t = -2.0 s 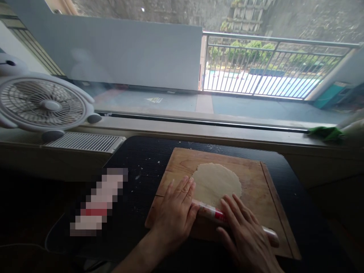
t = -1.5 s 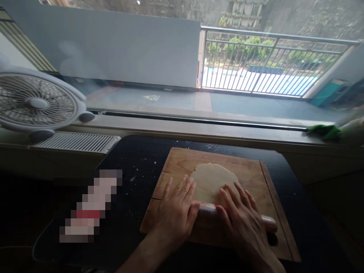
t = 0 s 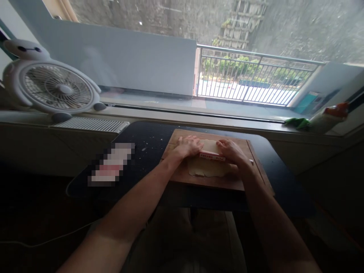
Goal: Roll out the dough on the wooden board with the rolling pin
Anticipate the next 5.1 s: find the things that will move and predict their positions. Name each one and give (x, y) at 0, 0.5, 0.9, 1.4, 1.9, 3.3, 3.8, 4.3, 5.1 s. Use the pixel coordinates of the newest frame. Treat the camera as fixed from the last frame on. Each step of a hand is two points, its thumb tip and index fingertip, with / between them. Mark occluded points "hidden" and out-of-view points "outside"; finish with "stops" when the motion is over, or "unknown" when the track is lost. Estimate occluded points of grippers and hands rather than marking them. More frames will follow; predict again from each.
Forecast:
wooden rolling pin with red label: (212, 156) (210, 170) (211, 159) (210, 169) (211, 159) (211, 169) (209, 159) (209, 171) (210, 162)
left hand: (204, 144)/(200, 143) (201, 162)/(196, 156) (202, 148)/(196, 150) (199, 163)/(196, 153) (201, 149)/(197, 151) (199, 165)/(195, 162) (200, 149)/(195, 152) (199, 168)/(196, 154) (200, 157)/(197, 155)
right hand: (219, 142)/(219, 149) (222, 165)/(222, 166) (223, 151)/(222, 154) (223, 164)/(221, 166) (222, 151)/(222, 156) (222, 169)/(221, 165) (222, 152)/(221, 157) (220, 174)/(222, 160) (221, 160)/(220, 158)

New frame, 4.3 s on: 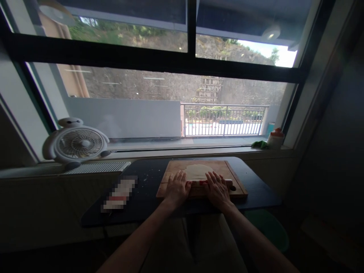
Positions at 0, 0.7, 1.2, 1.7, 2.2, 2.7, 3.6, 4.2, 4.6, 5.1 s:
wooden rolling pin with red label: (198, 184) (199, 178) (199, 176) (199, 177) (200, 179) (200, 176) stops
left hand: (190, 182)/(188, 173) (190, 174)/(188, 176) (190, 171)/(188, 175) (191, 174)/(189, 175) (192, 177)/(188, 170) (191, 171)/(189, 173) (189, 169)/(188, 173) (192, 173)/(190, 174) (192, 176)/(190, 176) (190, 172)/(188, 172)
right hand: (206, 183)/(206, 174) (205, 174)/(205, 175) (205, 169)/(207, 174) (211, 168)/(212, 173) (211, 172)/(213, 175) (211, 169)/(212, 173) unknown

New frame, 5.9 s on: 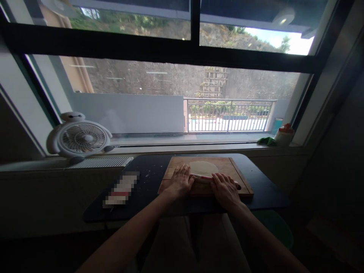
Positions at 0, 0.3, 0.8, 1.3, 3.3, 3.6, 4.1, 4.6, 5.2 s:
wooden rolling pin with red label: (204, 179) (209, 173) (206, 179) (210, 174) (212, 174) (206, 179) (201, 165) (204, 171) (201, 168)
right hand: (213, 183)/(212, 174) (214, 175)/(215, 175) (215, 185)/(213, 177) (218, 179)/(218, 172) (216, 181)/(217, 174) (215, 183)/(215, 175) (207, 158)/(209, 161) (214, 169)/(214, 170) (208, 158)/(208, 161)

